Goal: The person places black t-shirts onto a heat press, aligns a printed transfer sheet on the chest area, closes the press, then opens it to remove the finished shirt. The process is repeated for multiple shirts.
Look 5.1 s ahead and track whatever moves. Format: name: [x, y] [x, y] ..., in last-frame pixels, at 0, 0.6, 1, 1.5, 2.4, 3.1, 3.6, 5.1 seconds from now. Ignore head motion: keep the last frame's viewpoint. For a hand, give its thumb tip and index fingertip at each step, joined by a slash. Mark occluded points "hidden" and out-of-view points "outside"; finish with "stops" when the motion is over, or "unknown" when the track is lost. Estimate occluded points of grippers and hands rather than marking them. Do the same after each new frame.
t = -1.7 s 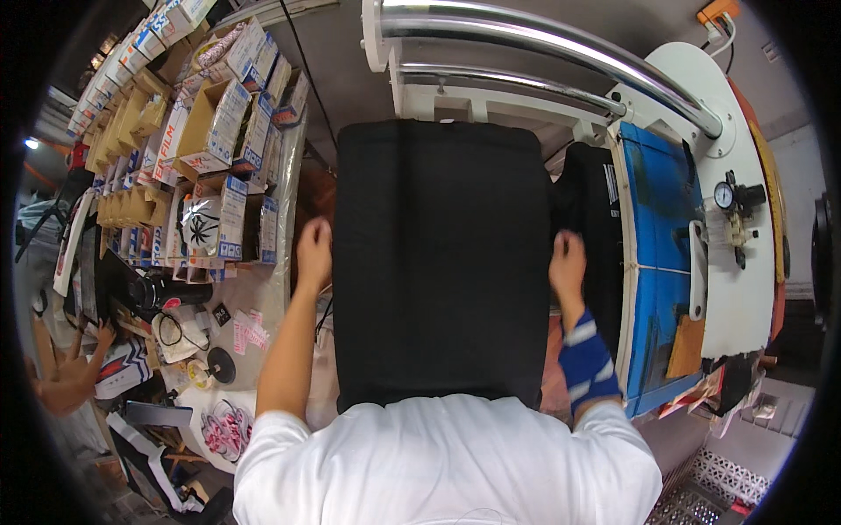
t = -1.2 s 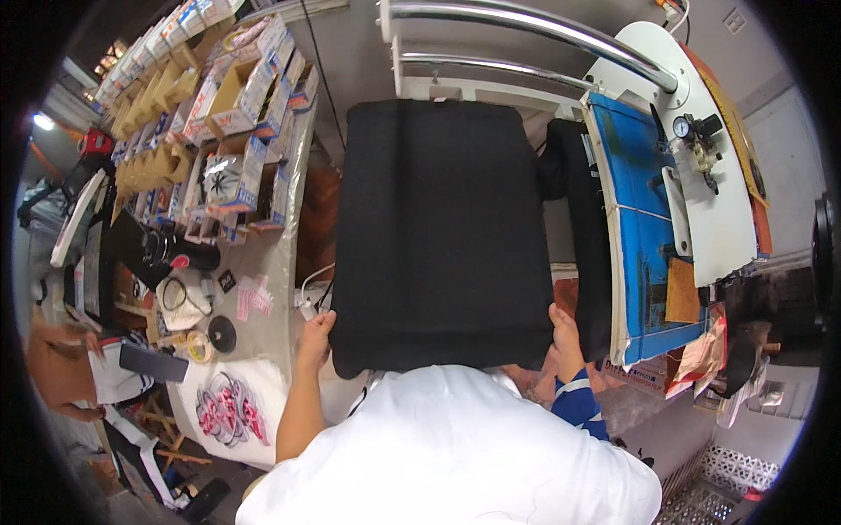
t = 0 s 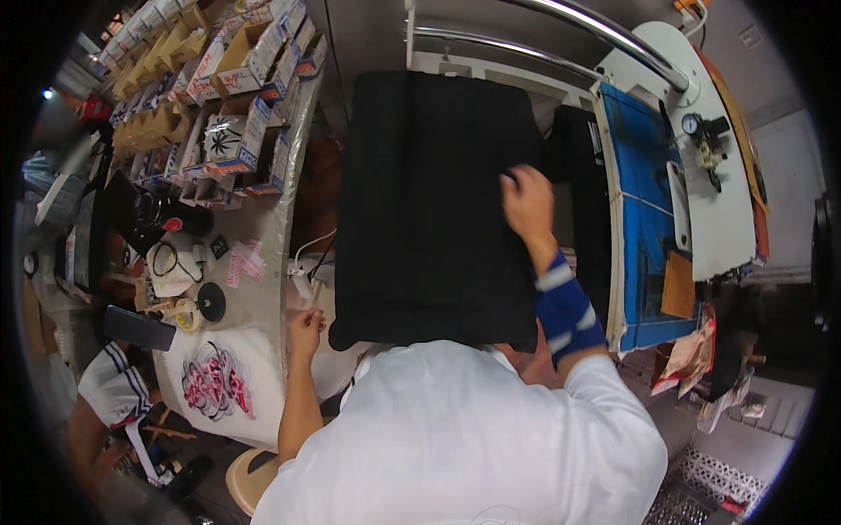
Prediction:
plain black t-shirt: [440, 210] [440, 210] [440, 210] [440, 210] [440, 210] [457, 204] [451, 215] [451, 215]
small pink logo transfer: hidden hidden [254, 264] [256, 222] [503, 144] [498, 150] [494, 142] [485, 139]
left hand: [319, 312]/[321, 311] [309, 342]/[309, 341] [266, 268]/[258, 281] [241, 236]/[242, 233] [403, 93]/[402, 87] [500, 96]/[502, 94] [484, 164]/[482, 139] [472, 160]/[469, 136]
right hand: [505, 179]/[514, 172] [439, 87]/[458, 78] [473, 212]/[474, 198] [480, 282]/[479, 274] [519, 150]/[523, 152] [528, 134]/[529, 132] [494, 166]/[506, 146] [494, 164]/[504, 145]

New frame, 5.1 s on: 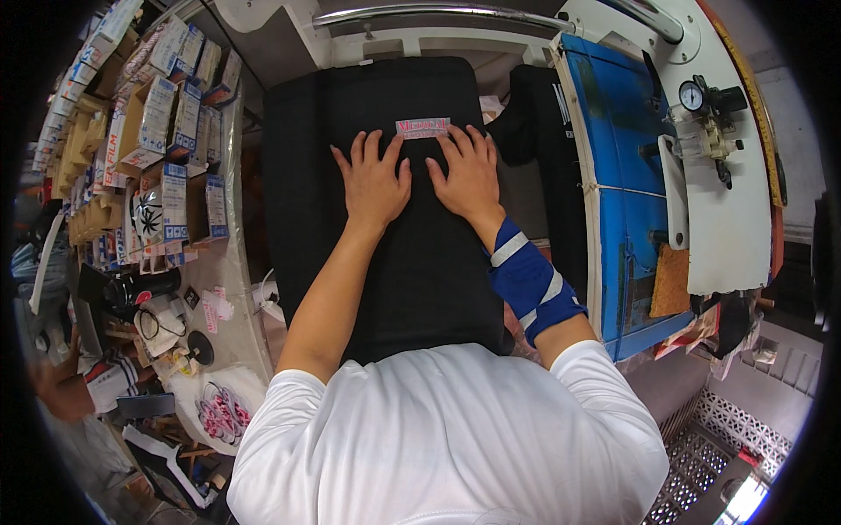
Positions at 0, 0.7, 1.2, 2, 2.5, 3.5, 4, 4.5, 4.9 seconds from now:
right hand: [433, 161]/[442, 134] [462, 139]/[475, 122] [495, 117]/[488, 116] [442, 150]/[457, 129] [433, 156]/[445, 132] [442, 149]/[451, 126] stops

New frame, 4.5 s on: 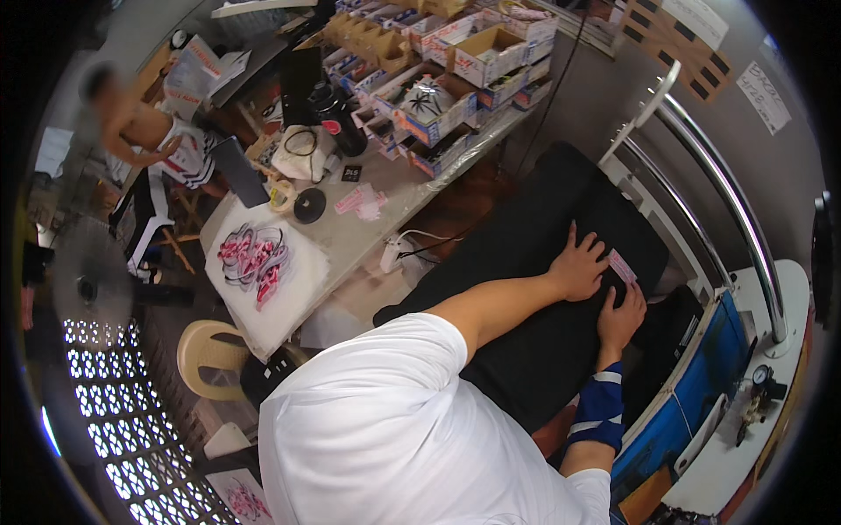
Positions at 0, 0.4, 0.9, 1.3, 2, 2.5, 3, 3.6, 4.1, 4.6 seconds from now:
blue and white heat press head: [703, 413] [703, 413] [703, 413] [703, 413] [703, 413] [703, 413] [703, 413] [703, 413] [687, 434] [667, 412]
right hand: [614, 290]/[630, 282] [613, 291]/[630, 283] [608, 289]/[625, 283] [607, 289]/[626, 282] [626, 277]/[629, 277] [645, 301]/[638, 296] [643, 323]/[646, 321] [661, 515]/[668, 517] [666, 480]/[674, 490] [657, 467]/[676, 473]

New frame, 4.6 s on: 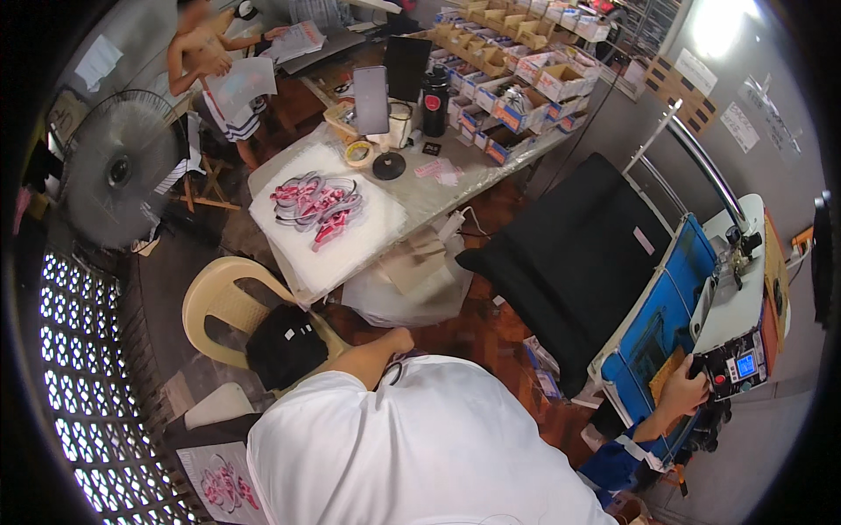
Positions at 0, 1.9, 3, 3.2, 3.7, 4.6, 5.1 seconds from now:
blue and white heat press head: [683, 315] [618, 277] stops
printed black t-shirt: [607, 417] [659, 386] outside hidden outside stops
left hand: [407, 348]/[406, 347] [569, 413]/[572, 411] unknown
right hand: [689, 357]/[703, 370] [647, 485]/[643, 479] unknown

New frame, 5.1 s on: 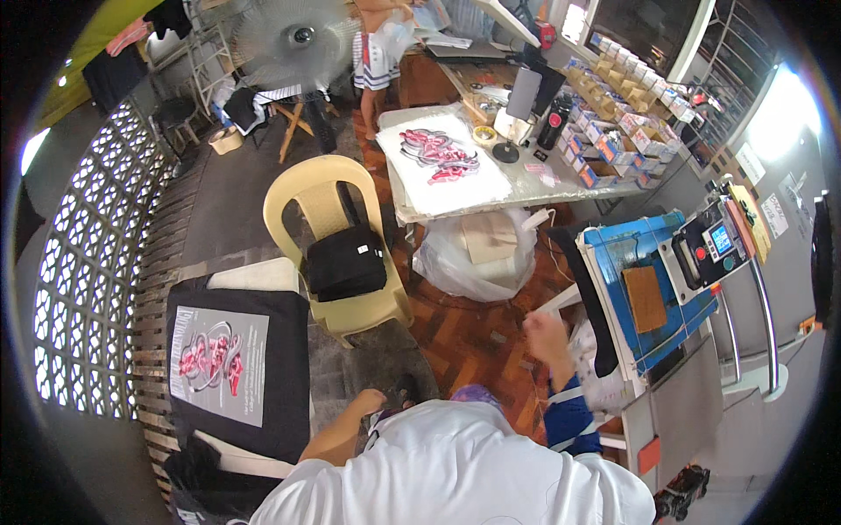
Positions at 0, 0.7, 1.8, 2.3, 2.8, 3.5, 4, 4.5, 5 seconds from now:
printed black t-shirt: [236, 367] [236, 367] [236, 367] [236, 367] [236, 367] [242, 373] [243, 363] [250, 331] [371, 282]
large translucent transfer film: [219, 362] [219, 362] [238, 357] [230, 339] [267, 196] [463, 269] [450, 287] [478, 249] [488, 207]
left hand: [386, 402]/[384, 402] [282, 414]/[261, 415] [319, 426]/[294, 430] [257, 399]/[238, 403] [261, 405]/[243, 409] [193, 405]/[198, 412] [210, 388]/[206, 397] [221, 323]/[212, 329] [417, 313]/[422, 307]
right hand: [529, 322]/[531, 317] [361, 377]/[356, 372] [239, 321]/[234, 316] [218, 295]/[218, 292] [331, 156]/[332, 147] [504, 329]/[505, 333] [519, 362]/[515, 364] [499, 282]/[500, 276] [374, 250]/[366, 263]

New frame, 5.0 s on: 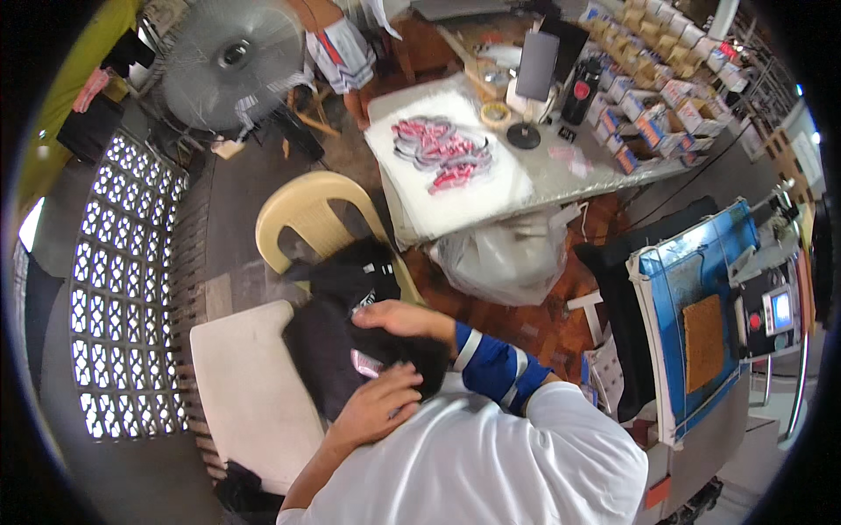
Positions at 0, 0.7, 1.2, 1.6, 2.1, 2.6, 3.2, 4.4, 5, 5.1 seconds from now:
blue and white heat press head: [716, 315] [716, 315] [716, 315] [716, 315] [716, 315] [716, 315] [716, 315] [716, 315] [735, 306] [736, 306]
printed black t-shirt: [361, 354] [548, 512] outside [649, 519] [742, 479] [691, 442] [700, 453] [679, 444] [688, 453] [688, 453]
small translucent transfer film: hidden hidden hidden hidden [723, 510] [721, 430] [733, 422] outside [659, 522] [665, 519]
left hand: [408, 404]/[414, 399] [517, 499]/[554, 498] [612, 515]/[624, 524] [688, 483]/[699, 487] [799, 364]/[800, 356] [752, 329]/[750, 312] [719, 419]/[726, 410] [624, 424]/[612, 413] [726, 310]/[725, 276] [729, 316]/[722, 277]
right hand: [361, 314]/[359, 320] outside outside outside unknown

